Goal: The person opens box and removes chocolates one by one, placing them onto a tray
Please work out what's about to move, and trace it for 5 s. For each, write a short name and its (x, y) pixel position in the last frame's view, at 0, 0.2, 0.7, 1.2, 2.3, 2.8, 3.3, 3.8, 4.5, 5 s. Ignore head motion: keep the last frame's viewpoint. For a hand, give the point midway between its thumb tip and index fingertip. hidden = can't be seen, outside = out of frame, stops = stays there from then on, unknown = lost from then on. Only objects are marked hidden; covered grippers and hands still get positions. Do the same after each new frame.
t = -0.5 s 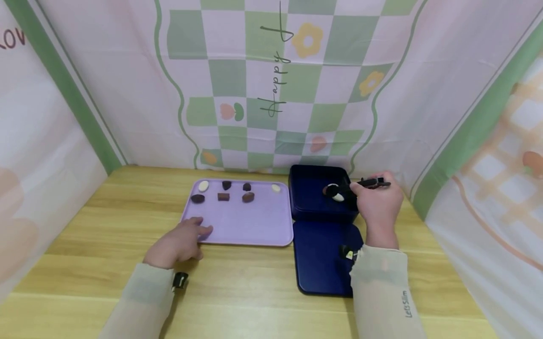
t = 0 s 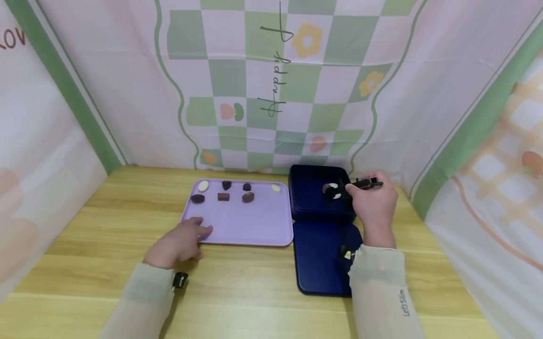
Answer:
black kitchen tongs: (356, 186) (354, 186) (352, 187) (357, 185) (327, 177) (300, 188) (290, 194) (292, 192) stops
white oval chocolate: (337, 196) (337, 196) (333, 199) (333, 195) hidden hidden (273, 195) (275, 197) stops
right hand: (365, 183) (365, 183) (361, 183) (369, 181) (341, 175) (311, 185) (299, 195) (302, 191) stops

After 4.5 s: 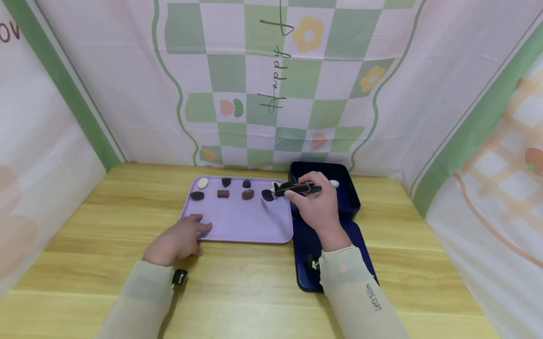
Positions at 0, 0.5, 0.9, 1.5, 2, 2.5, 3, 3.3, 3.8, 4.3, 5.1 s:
black kitchen tongs: (292, 189) (295, 189) (296, 188) (355, 173) (352, 180) (350, 182) (355, 179) (358, 176) (330, 174) (257, 180) (215, 194)
brown oval chocolate: (327, 184) (327, 184) (327, 184) (327, 184) (327, 184) (329, 190) (327, 187) hidden hidden hidden (193, 208)
right hand: (303, 189) (303, 189) (307, 186) (366, 171) (361, 177) (359, 177) (366, 174) (371, 173) (345, 170) (273, 177) (227, 191)

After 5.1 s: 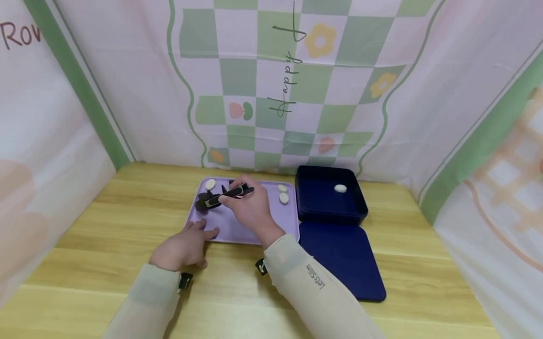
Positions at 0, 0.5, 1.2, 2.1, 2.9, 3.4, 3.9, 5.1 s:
black kitchen tongs: (224, 196) (223, 195) (326, 173) (363, 184) (357, 187) (360, 188) (371, 188) (343, 175)
white oval chocolate: (340, 188) (340, 188) (340, 188) (340, 188) (337, 195) (337, 196) (335, 193) (292, 169)
right hand: (236, 194) (237, 192) (344, 170) (376, 181) (369, 183) (371, 183) (389, 183) (371, 173)

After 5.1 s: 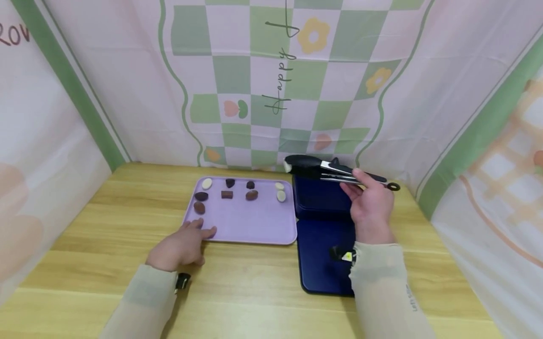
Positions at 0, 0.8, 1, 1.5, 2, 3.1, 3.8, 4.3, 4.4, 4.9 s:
black kitchen tongs: (339, 172) (260, 199) (250, 206) (246, 210) (248, 211) (348, 175) (344, 183) (346, 183) (348, 183) (354, 182)
white oval chocolate: (288, 167) (226, 194) (225, 202) (223, 207) stops
right hand: (366, 170) (275, 200) (264, 210) (257, 214) (260, 214) (371, 161) (362, 173) (363, 174) (363, 174) (367, 175)

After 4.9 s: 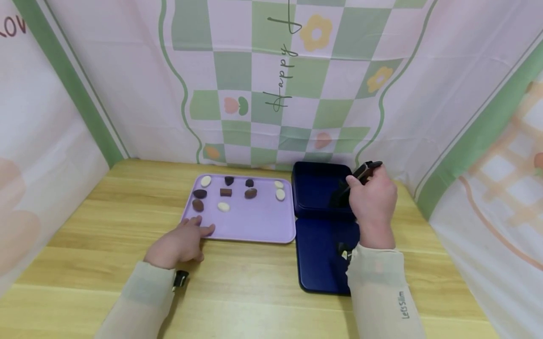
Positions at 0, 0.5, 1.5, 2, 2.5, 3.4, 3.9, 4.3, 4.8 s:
black kitchen tongs: (355, 181) (361, 179) (356, 172) (316, 179) (291, 189) (279, 193) (286, 193) (291, 191) (289, 188)
dark oval chocolate: hidden hidden (300, 175) (263, 185) (250, 200) (248, 206) stops
right hand: (367, 174) (377, 171) (380, 167) (344, 172) (313, 182) (297, 188) (304, 187) (309, 185) (312, 182)

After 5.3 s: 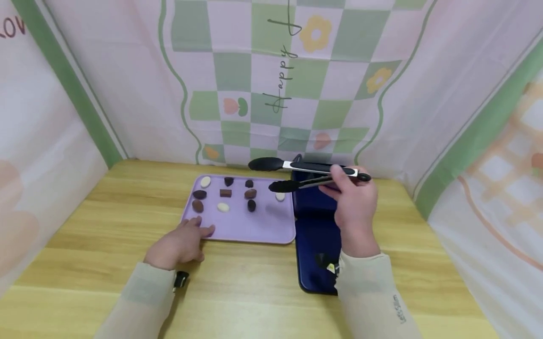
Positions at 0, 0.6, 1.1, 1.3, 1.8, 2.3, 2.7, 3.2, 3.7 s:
black kitchen tongs: (312, 174) (375, 171) (420, 196) (413, 205) (408, 218) (401, 233) (397, 238) (397, 238) hidden
right hand: (347, 171) (406, 172) (439, 195) (434, 205) (424, 224) (422, 254) (417, 263) (411, 256) unknown

